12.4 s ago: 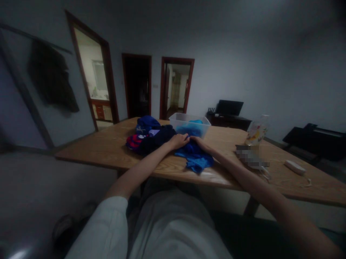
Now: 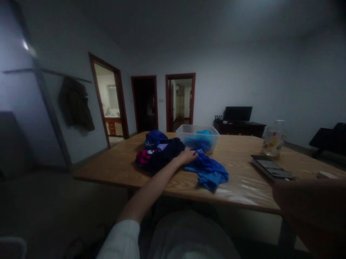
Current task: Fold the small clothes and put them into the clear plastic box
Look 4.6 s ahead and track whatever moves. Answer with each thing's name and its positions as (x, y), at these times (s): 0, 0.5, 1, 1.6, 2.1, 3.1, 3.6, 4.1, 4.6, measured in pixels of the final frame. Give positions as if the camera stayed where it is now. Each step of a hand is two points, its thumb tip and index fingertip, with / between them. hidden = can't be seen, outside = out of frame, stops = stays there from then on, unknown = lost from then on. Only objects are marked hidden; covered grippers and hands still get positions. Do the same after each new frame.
left hand: (198, 153)/(195, 155) (199, 153)/(195, 154) (197, 150)/(194, 150) (197, 153)/(196, 151) stops

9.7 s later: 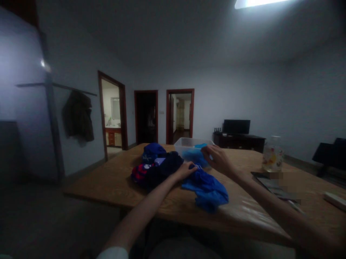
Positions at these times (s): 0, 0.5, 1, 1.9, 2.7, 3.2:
right hand: (205, 152)/(204, 154) (199, 168)/(197, 168) (194, 168)/(195, 171) (195, 169)/(195, 170) (195, 165)/(195, 168) (194, 168)/(195, 168)

